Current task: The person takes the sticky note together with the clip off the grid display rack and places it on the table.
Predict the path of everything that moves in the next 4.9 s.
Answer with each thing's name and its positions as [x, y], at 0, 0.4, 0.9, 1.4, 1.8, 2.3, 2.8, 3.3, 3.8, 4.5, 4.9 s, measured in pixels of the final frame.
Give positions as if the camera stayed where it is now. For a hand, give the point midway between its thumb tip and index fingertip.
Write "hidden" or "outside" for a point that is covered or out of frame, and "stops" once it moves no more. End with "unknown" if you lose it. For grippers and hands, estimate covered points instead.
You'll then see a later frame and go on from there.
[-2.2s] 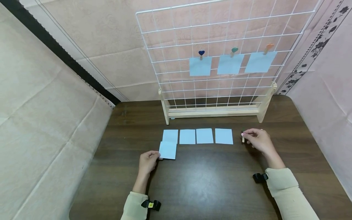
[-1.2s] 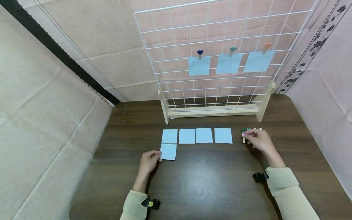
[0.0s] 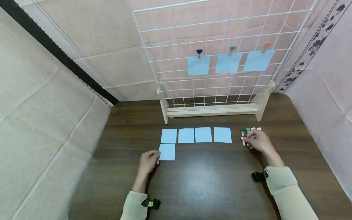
left hand: [158, 153] [158, 153] [158, 152] [160, 147] [163, 143] [169, 137] [174, 128] [174, 117] [178, 108] [178, 96] [180, 90]
right hand: [243, 139] [244, 138] [243, 136] [240, 132] [234, 127] [226, 121] [218, 109] [216, 97] [213, 87] [214, 76] [210, 70]

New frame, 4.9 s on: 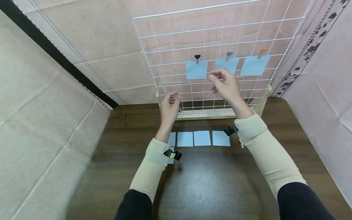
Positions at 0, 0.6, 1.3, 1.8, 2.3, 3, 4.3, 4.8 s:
light blue sticky note: [196, 70] [196, 70] [196, 70] [196, 70] [196, 72] [196, 72] [193, 76] [192, 81]
dark blue heart wooden clip: [197, 58] [197, 58] [197, 58] [197, 58] [197, 57] [198, 56] [203, 58] [209, 61]
left hand: [179, 94] [180, 84] [181, 74] [184, 72] [187, 72] [186, 73] [183, 78] [182, 83]
right hand: [208, 74] [206, 64] [200, 55] [196, 54] [195, 55] [195, 55] [200, 56] [206, 60]

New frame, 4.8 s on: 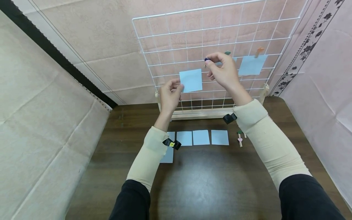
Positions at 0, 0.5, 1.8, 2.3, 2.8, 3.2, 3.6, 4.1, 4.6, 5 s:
light blue sticky note: [191, 81] [190, 83] [188, 93] [186, 98] [186, 103] [185, 106] [185, 110] [184, 112] [184, 115] [184, 118]
dark blue heart wooden clip: [207, 61] [210, 64] [217, 75] [222, 79] [225, 82] [227, 86] [227, 89] [229, 93] [231, 97] [234, 100]
left hand: [181, 82] [180, 85] [178, 95] [177, 100] [176, 105] [176, 108] [176, 112] [175, 113] [175, 116] [175, 119]
right hand: [204, 60] [209, 62] [215, 73] [220, 77] [223, 80] [225, 84] [225, 87] [227, 92] [230, 96] [233, 98]

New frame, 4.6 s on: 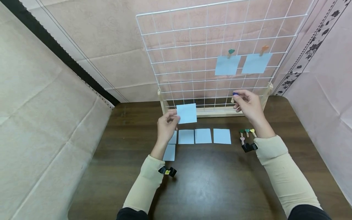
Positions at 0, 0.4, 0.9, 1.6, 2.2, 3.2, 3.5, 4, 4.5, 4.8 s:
light blue sticky note: [186, 114] [187, 116] [186, 119] [186, 123] [186, 127] [185, 132] [185, 133] [185, 137] [185, 140] [186, 142]
dark blue heart wooden clip: [234, 96] [237, 99] [238, 103] [241, 107] [243, 111] [246, 119] [247, 122] [248, 127] [249, 130] [249, 131]
left hand: [178, 115] [178, 117] [177, 121] [178, 124] [177, 128] [177, 133] [177, 134] [177, 138] [177, 141] [177, 142]
right hand: [233, 94] [236, 97] [237, 102] [239, 105] [242, 109] [245, 117] [246, 120] [247, 124] [248, 128] [248, 129]

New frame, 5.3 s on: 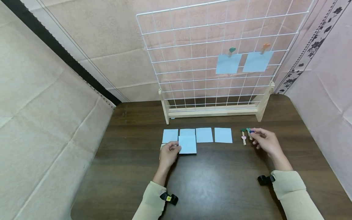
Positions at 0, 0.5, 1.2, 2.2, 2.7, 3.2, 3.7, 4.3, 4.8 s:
light blue sticky note: [188, 145] [187, 147] [187, 150] [188, 150] [187, 149] [188, 152] stops
left hand: [179, 145] [179, 147] [179, 147] [180, 150] stops

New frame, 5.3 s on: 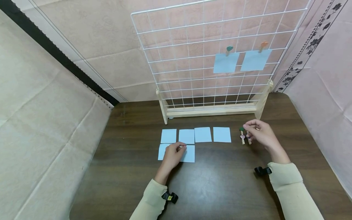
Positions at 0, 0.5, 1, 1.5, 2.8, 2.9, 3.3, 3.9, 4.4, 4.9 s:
left hand: [185, 146] [191, 139] [197, 128] [199, 116] [203, 96] [203, 95] [207, 87] [212, 76] [213, 68] [214, 67]
right hand: [243, 125] [239, 116] [232, 107] [233, 95] [227, 76] [227, 74] [228, 66] [232, 54] [229, 47] [227, 47]

